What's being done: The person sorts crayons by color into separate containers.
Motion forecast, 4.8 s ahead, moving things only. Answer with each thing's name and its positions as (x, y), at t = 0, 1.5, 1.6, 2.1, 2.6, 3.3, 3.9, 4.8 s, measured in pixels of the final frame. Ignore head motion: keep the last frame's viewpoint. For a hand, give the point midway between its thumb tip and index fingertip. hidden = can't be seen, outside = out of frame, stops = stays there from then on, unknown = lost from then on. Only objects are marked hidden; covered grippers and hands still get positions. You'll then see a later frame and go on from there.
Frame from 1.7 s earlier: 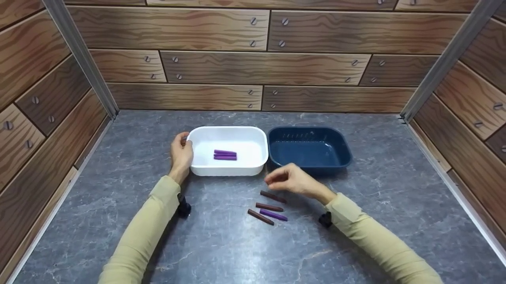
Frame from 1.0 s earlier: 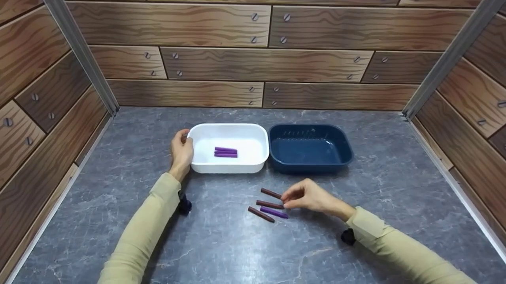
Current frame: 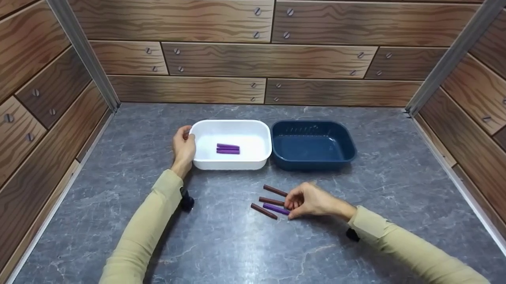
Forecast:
purple crayon: (277, 209) (273, 198) (273, 196) (263, 173) (249, 154) (243, 148) (233, 138) (229, 138)
right hand: (293, 215) (292, 202) (291, 199) (281, 179) (267, 160) (259, 152) (251, 144) (246, 143)

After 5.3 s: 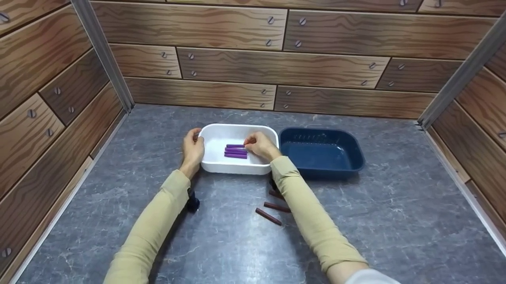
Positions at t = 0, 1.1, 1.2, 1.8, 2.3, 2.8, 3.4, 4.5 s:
left hand: (210, 138) (210, 138) (210, 138) (207, 134) (220, 134) (250, 142) (277, 166) (282, 193)
right hand: (254, 151) (250, 146) (249, 143) (279, 144) (314, 146) (352, 141) (361, 145) (362, 146)

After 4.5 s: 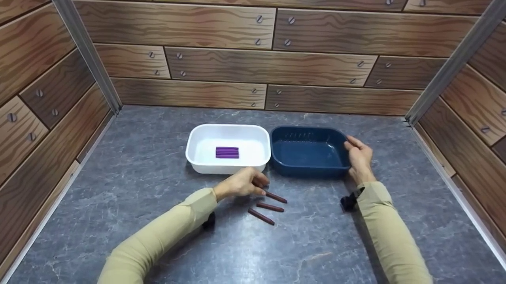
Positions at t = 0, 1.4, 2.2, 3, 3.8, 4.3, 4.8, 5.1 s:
brown crayon: (274, 196) (279, 194) (297, 171) (314, 154) (315, 156) (308, 160) stops
left hand: (275, 192) (276, 195) (294, 175) (312, 158) (312, 160) (307, 162) stops

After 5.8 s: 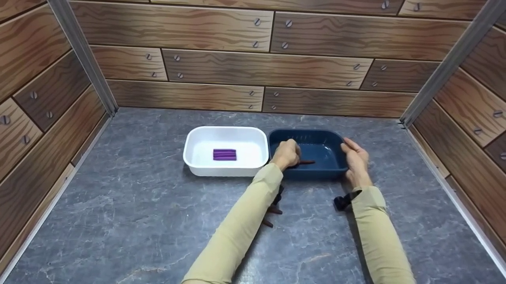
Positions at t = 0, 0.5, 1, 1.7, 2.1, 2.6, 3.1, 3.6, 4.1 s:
left hand: (303, 161) (312, 152) (307, 156) (287, 175) (279, 183) (269, 203) (268, 210) stops

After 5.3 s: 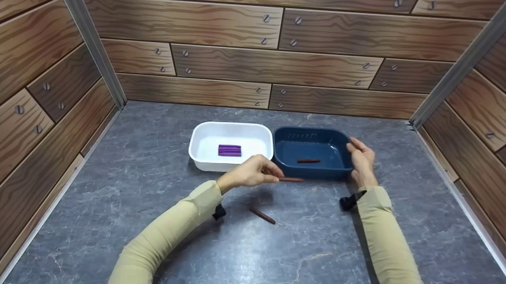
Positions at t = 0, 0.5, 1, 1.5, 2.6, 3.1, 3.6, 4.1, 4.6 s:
brown crayon: (289, 179) (300, 163) (312, 152) (319, 144) (309, 155) stops
left hand: (287, 183) (297, 167) (309, 159) (317, 149) (308, 158) (308, 159) (307, 159) (309, 155) (320, 150)

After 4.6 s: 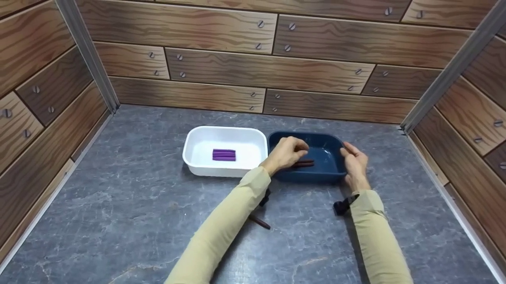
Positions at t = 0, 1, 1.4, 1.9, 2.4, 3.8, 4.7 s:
brown crayon: (259, 222) (259, 222) (259, 222) (259, 222) (257, 223) (259, 214) (279, 189)
left hand: (314, 155) (286, 183) (273, 198) (262, 209) (259, 214) (259, 215) (276, 189)

